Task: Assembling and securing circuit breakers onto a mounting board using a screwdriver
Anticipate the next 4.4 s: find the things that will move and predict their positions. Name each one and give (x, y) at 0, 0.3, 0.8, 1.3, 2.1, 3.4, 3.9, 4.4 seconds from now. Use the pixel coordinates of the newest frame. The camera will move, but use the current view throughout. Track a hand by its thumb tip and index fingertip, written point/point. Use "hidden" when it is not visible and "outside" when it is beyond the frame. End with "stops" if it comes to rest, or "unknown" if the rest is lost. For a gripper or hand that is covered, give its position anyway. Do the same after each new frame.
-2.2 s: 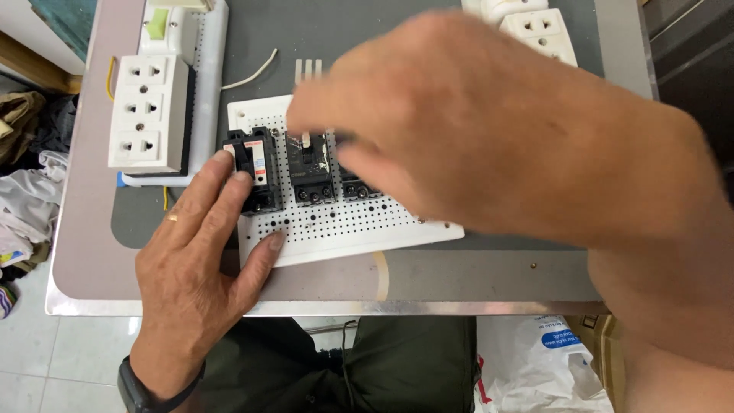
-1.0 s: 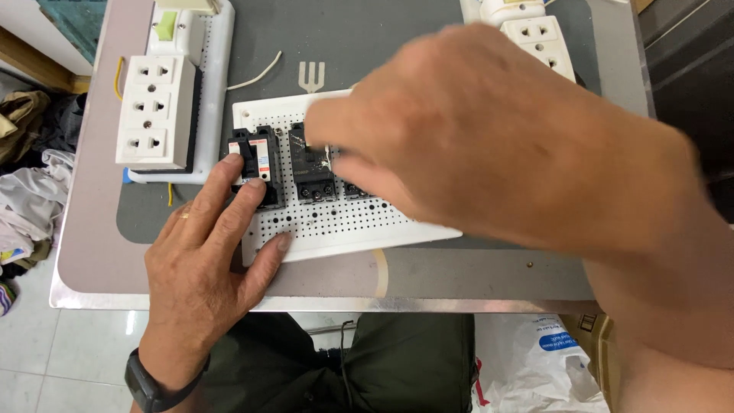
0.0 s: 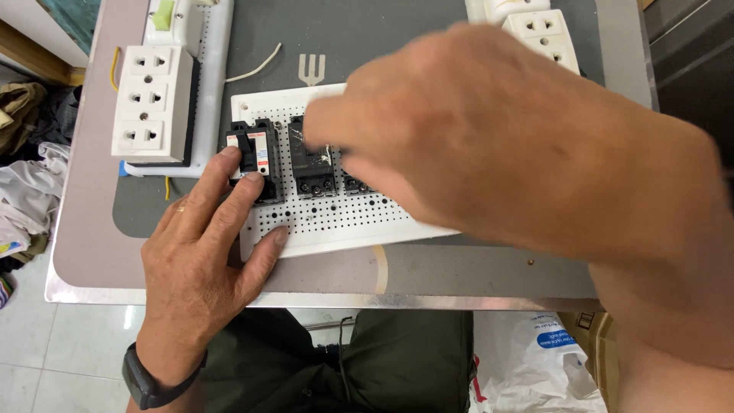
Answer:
right hand: (364, 140)/(378, 150) (402, 123)/(369, 164) (359, 144)/(380, 136) (365, 134)/(412, 155) (385, 120)/(339, 137) (353, 132)/(396, 133) (390, 133)/(368, 150) (368, 144)/(364, 160)

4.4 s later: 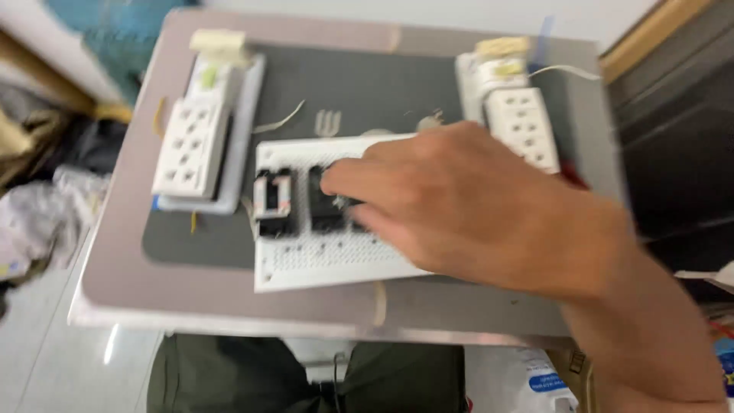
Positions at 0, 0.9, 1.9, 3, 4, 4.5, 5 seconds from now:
right hand: (378, 194)/(374, 207) (372, 197)/(358, 194) (363, 190)/(386, 187) (408, 191)/(372, 227) (374, 181)/(371, 176) (366, 210)/(339, 188) (406, 188)/(376, 201)

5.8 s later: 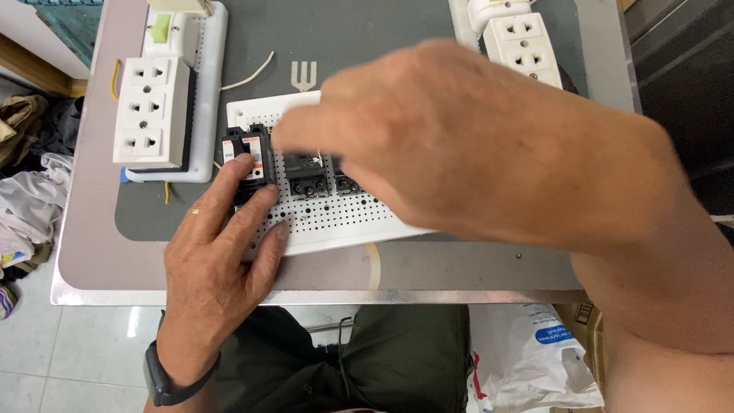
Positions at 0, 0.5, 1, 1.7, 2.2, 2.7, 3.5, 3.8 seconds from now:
left hand: (280, 220)/(273, 193) (280, 220)/(272, 192) (279, 218)/(273, 192) (279, 221)/(272, 191) (278, 219)/(273, 192) (277, 219)/(273, 189) (276, 222)/(255, 183) (274, 221)/(258, 185)
right hand: (368, 141)/(344, 154) (329, 140)/(385, 158) (386, 129)/(367, 172) (380, 137)/(386, 164) (339, 153)/(369, 150) (349, 145)/(326, 131) (353, 130)/(352, 131) (336, 151)/(348, 156)

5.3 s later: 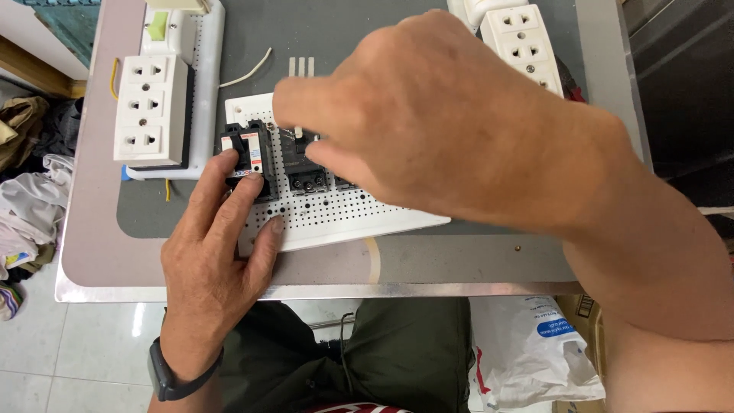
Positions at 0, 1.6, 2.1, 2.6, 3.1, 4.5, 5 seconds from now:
left hand: (273, 216)/(256, 180) (274, 216)/(257, 180) (277, 271)/(286, 259) unknown
right hand: (332, 141)/(346, 130) (387, 146)/(293, 173) (348, 135)/(380, 143) (355, 139)/(382, 135) (370, 122)/(330, 141) (339, 129)/(332, 140) (362, 143)/(334, 141)

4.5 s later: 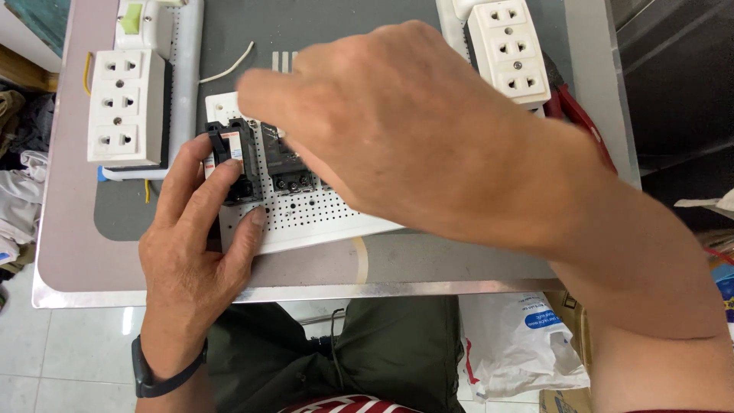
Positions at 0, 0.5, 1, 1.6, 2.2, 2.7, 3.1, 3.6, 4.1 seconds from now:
right hand: (320, 128)/(312, 139) (344, 142)/(315, 140) (301, 129)/(336, 124) (352, 141)/(269, 163) (321, 140)/(327, 135) (364, 126)/(347, 153) (333, 120)/(339, 143) (352, 132)/(320, 150) (346, 125)/(350, 151)

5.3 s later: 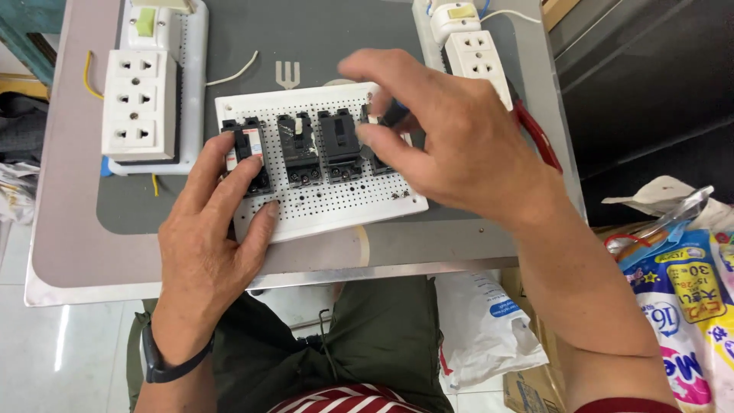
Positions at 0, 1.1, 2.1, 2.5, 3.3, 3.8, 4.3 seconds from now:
dark-handled screwdriver: (393, 114) (412, 136) (448, 181) (430, 172) (422, 180) (430, 172) (429, 171)
right hand: (372, 124)/(352, 84) (380, 127)/(362, 84) (411, 162)/(421, 162) (391, 163)/(415, 155) (416, 163)/(400, 157) (398, 167)/(402, 137) (420, 173)/(391, 132)

